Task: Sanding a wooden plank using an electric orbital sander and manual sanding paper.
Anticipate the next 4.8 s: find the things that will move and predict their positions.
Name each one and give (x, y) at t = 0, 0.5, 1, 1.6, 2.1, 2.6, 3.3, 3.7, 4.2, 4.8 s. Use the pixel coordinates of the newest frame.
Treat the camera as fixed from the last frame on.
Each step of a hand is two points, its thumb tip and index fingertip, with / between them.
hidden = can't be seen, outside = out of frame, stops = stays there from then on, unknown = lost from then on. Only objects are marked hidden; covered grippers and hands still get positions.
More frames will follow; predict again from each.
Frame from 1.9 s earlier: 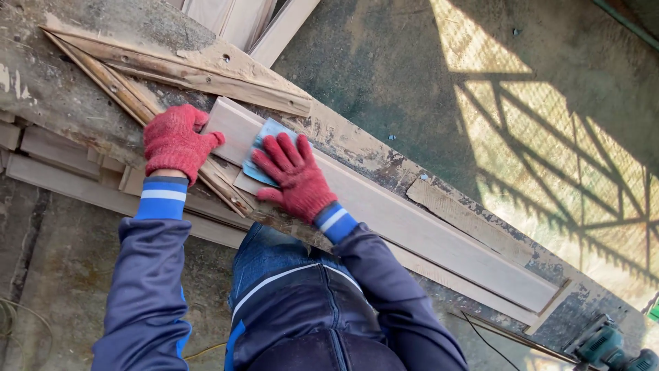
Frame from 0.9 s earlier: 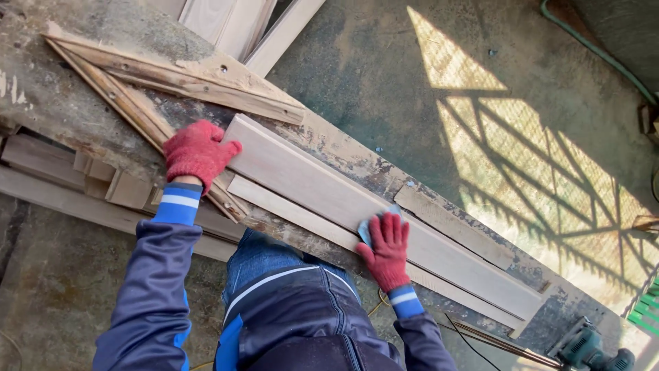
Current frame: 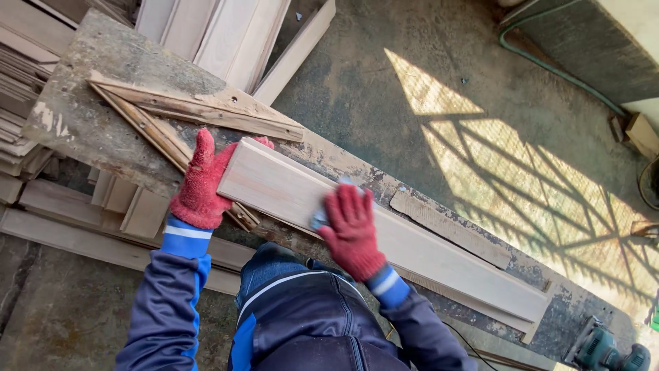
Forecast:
long pale wooden plank: (383, 237) (386, 247) (379, 245) (407, 250) (358, 227) (356, 227) (394, 237) (393, 243) (387, 240) (385, 239)
light blue sandpaper: (338, 204) (304, 217) (229, 173) (298, 193) (392, 220) (410, 227) (385, 230) (296, 192) (359, 235) (334, 235)
left hand: (201, 120)/(253, 132) (164, 159)/(245, 139) (174, 162)/(248, 142) (233, 164)/(286, 149) (228, 157)/(262, 125) (253, 169)/(286, 145) (201, 150)/(248, 128) (188, 159)/(236, 133) (184, 158)/(234, 134) (182, 159)/(229, 134)
right hand: (314, 231)/(324, 194) (279, 251)/(272, 212) (210, 207)/(201, 163) (278, 225)/(281, 186) (365, 233)/(389, 207) (387, 239)/(410, 212) (366, 251)/(373, 221) (256, 235)/(260, 194) (345, 248)/(355, 217) (316, 251)/(320, 221)

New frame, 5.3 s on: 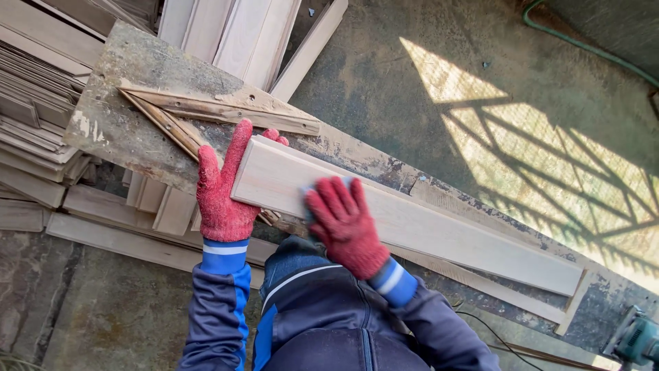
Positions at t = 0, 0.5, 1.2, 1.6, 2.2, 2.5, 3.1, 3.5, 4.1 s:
long pale wooden plank: (407, 224) (412, 222) (404, 229) (385, 234) (413, 235) (337, 229) stops
light blue sandpaper: (323, 201) (255, 181) (356, 206) (413, 231) (439, 245) (430, 243) (454, 249) (424, 243) (410, 237)
left hand: (199, 147)/(246, 122) (187, 158)/(242, 126) (253, 187)/(253, 161) (242, 182)/(227, 178) (332, 175)/(329, 157) (387, 199)/(374, 176) (386, 201)/(380, 176) (383, 199)/(378, 175) (383, 198)/(372, 174)
right hand: (305, 227)/(306, 194) (243, 211)/(233, 172) (339, 220)/(349, 189) (405, 231)/(425, 215) (433, 246)/(453, 232) (417, 242)/(432, 224) (444, 250)/(461, 233) (405, 251)/(420, 228) (394, 251)/(398, 226)

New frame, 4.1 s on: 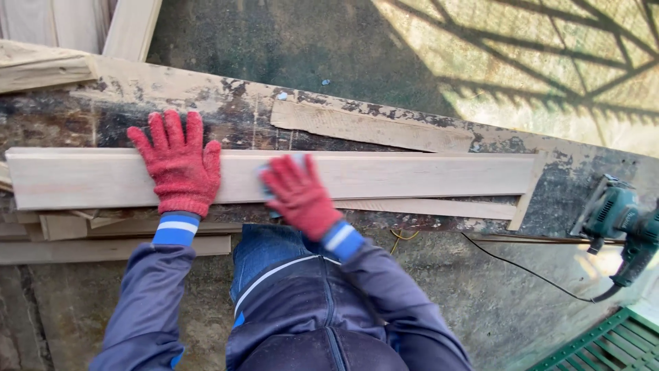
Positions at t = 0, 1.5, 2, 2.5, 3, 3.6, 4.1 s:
light blue sandpaper: (281, 181) (410, 189) (410, 186) (397, 191) (429, 198) (461, 198) (465, 196)
left hand: (218, 144)/(193, 114) (218, 147)/(193, 117) (219, 151)/(194, 119) (353, 159)/(325, 128) (356, 159)/(328, 129) (354, 157)/(327, 129) (353, 157)/(323, 127)
right hand: (264, 205)/(260, 173) (404, 189)/(424, 168) (397, 186)/(413, 163) (382, 204)/(390, 176) (413, 203)/(430, 178) (446, 201)/(460, 178) (457, 196)/(474, 175)

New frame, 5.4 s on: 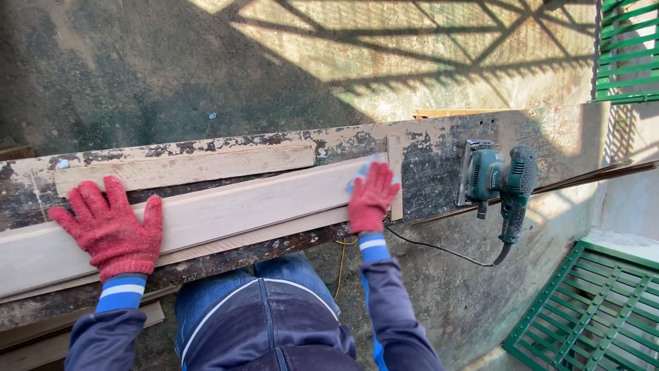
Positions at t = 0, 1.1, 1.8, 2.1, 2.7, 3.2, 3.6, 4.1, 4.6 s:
light blue sandpaper: (364, 177) (315, 214) (239, 229) (239, 227) (191, 236) (317, 211) (352, 202) (368, 199) (360, 202)
right hand: (361, 181)/(378, 162) (301, 225)/(298, 202) (231, 234)/(219, 224) (231, 232)/(221, 221) (185, 241)/(170, 236) (314, 211)/(308, 198) (348, 203)/(348, 189) (364, 200)/(365, 186) (358, 203)/(358, 189)

